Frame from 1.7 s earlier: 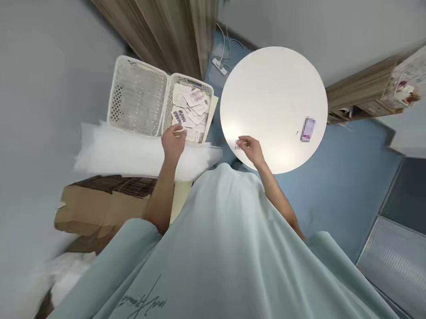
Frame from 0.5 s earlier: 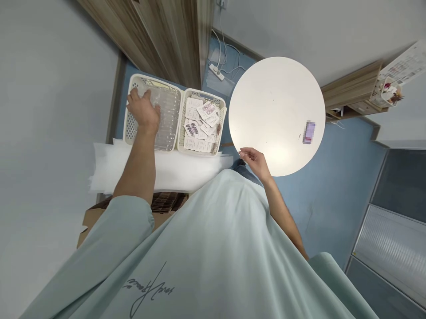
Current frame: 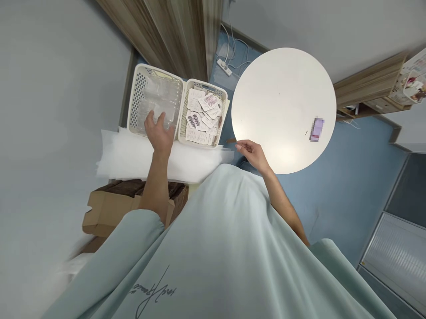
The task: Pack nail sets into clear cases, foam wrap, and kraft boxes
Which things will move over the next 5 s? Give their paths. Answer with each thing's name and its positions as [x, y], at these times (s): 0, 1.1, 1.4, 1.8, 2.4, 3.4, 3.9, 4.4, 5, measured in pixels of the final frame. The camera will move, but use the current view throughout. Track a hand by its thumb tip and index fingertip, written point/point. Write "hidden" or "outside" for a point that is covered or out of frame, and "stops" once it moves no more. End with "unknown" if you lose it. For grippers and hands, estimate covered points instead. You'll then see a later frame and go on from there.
clear plastic hinged case: [158, 120] [265, 139] [289, 153] [293, 154] [290, 159] [264, 152] [244, 156] [245, 158] [272, 149]
card of pink press-on nails: [248, 145] [248, 145] [248, 145] [248, 145] [248, 145] [248, 145] [250, 144] [253, 146] [287, 146]
left hand: [179, 124]/[166, 113] [268, 150]/[256, 125] [288, 165]/[284, 139] [300, 161]/[287, 143] [299, 165]/[283, 151] [265, 153]/[258, 144] [245, 157]/[235, 150] [245, 159]/[238, 153] [273, 148]/[266, 142]
right hand: [236, 146]/[235, 144] [284, 152]/[280, 142] [291, 164]/[291, 155] [296, 166]/[291, 152] [295, 170]/[287, 157] [276, 140]/[268, 145] [249, 147]/[252, 141] [255, 145]/[255, 143] [294, 147]/[289, 145]

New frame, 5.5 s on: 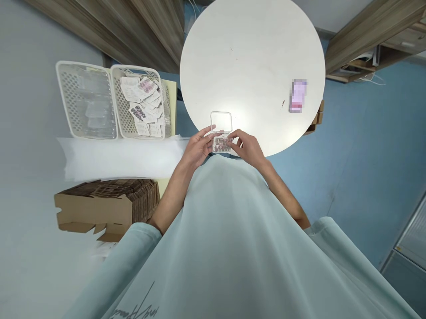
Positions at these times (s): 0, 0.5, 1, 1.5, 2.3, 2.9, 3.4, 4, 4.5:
clear plastic hinged case: [222, 134] [219, 136] [218, 141] [211, 141] [216, 131] stops
card of pink press-on nails: [223, 143] [220, 144] [218, 151] [211, 141] [217, 131] stops
left hand: [216, 132]/[217, 125] [212, 134]/[214, 126] [210, 141]/[214, 136] [199, 127]/[208, 130] [210, 134]/[207, 129] [206, 136]/[204, 131] [210, 137]/[209, 133] [205, 145]/[205, 140] [156, 156]/[150, 154]
right hand: [227, 142]/[228, 141] [225, 133]/[226, 132] [223, 112]/[222, 121] [217, 145]/[216, 142] [219, 136]/[226, 145] [214, 135]/[223, 143] [220, 136]/[220, 140] [219, 138]/[219, 140] [172, 154]/[172, 154]

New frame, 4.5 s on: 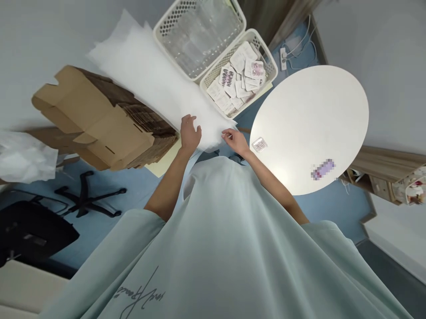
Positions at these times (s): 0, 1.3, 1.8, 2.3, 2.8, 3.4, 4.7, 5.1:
white foam wrap sheet: [163, 84] [162, 91] [211, 128] [304, 154] [300, 165] [294, 137] [299, 135] [298, 138]
left hand: [206, 125]/[199, 116] [200, 131]/[202, 131] [248, 161]/[246, 159] unknown
right hand: [222, 136]/[220, 135] [219, 128]/[223, 125] [257, 148]/[261, 153] [324, 171]/[314, 172] [320, 172]/[310, 175] [303, 152]/[297, 159] [284, 162]/[282, 169] [280, 169]/[280, 170]

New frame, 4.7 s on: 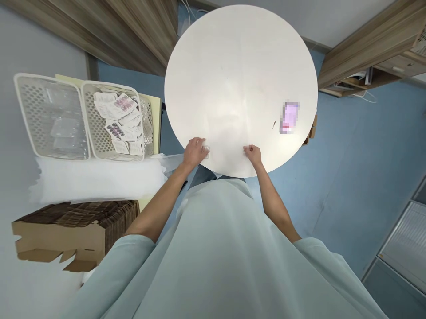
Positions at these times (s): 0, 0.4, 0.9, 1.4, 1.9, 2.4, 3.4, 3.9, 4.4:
clear plastic hinged case: [205, 150] [207, 152] [226, 157] [228, 157] [227, 158] [226, 159] hidden hidden hidden
card of pink press-on nails: [205, 150] [207, 152] [226, 157] [228, 157] [227, 158] [226, 159] hidden hidden hidden
white foam wrap sheet: [225, 111] [230, 112] [232, 118] [228, 118] [219, 117] [219, 118] [221, 117] [222, 115] [220, 110]
left hand: [206, 150]/[206, 140] [205, 160]/[206, 146] [225, 163]/[227, 151] [227, 163]/[229, 151] [219, 157]/[219, 157] [218, 157]/[218, 158] [233, 173]/[229, 155] [223, 167]/[229, 153] [221, 153]/[219, 150]
right hand: [242, 144]/[247, 151] [247, 151]/[249, 151] [250, 158]/[249, 160] [236, 162]/[235, 164] [220, 164]/[218, 165] [231, 157]/[233, 157] [227, 156]/[233, 162] [236, 160]/[226, 154] [225, 147]/[229, 151]

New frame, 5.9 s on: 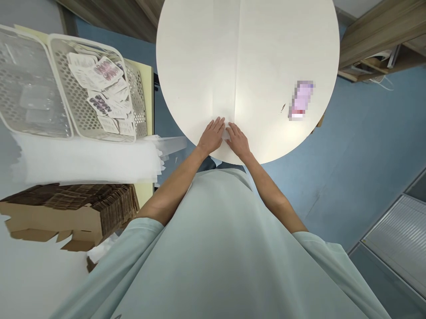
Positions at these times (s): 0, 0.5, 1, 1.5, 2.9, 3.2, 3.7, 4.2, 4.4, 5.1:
white foam wrap sheet: [225, 82] [223, 85] [220, 89] [219, 82] [224, 100] [225, 96] [225, 95] [220, 116] [220, 115] [222, 106]
left hand: [222, 137]/[228, 123] [219, 142]/[227, 128] [222, 139]/[221, 135] [217, 128]/[214, 125] [219, 141]/[218, 134] [218, 134]/[214, 135] [219, 130]/[223, 119] [218, 155]/[221, 139] [217, 151]/[220, 138] [220, 130]/[214, 120]
right hand: [229, 139]/[223, 129] [228, 142]/[224, 132] [228, 138]/[228, 133] [229, 126]/[231, 123] [225, 140]/[226, 135] [226, 130]/[229, 132] [225, 130]/[220, 121] [224, 153]/[221, 141] [222, 151]/[222, 141] [223, 124]/[225, 119]

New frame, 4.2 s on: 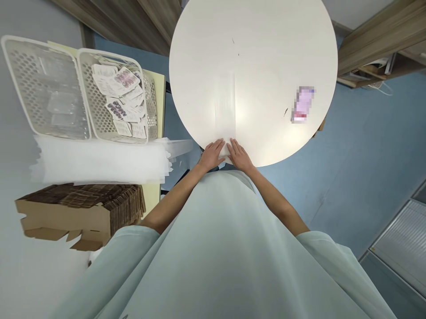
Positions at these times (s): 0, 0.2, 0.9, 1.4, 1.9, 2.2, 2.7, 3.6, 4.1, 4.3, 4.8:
white foam wrap sheet: [225, 120] [225, 119] [227, 110] [227, 114] [221, 128] [220, 123] [221, 121] [222, 135] [218, 132] [222, 137] [212, 129]
left hand: [223, 157]/[226, 142] [222, 153]/[225, 141] [226, 133]/[220, 124] [224, 143]/[228, 130] [222, 150]/[222, 141] [219, 137]/[216, 138] [220, 136]/[223, 124] [220, 144]/[218, 146] [218, 139]/[212, 139] [216, 140]/[212, 141] [207, 133]/[203, 127]
right hand: [229, 155]/[226, 143] [228, 153]/[227, 144] [228, 128]/[230, 123] [230, 144]/[227, 131] [230, 149]/[229, 142] [228, 134]/[231, 135] [226, 137]/[221, 124] [227, 142]/[228, 137] [226, 133]/[221, 124] [227, 139]/[228, 132] [214, 133]/[218, 131]

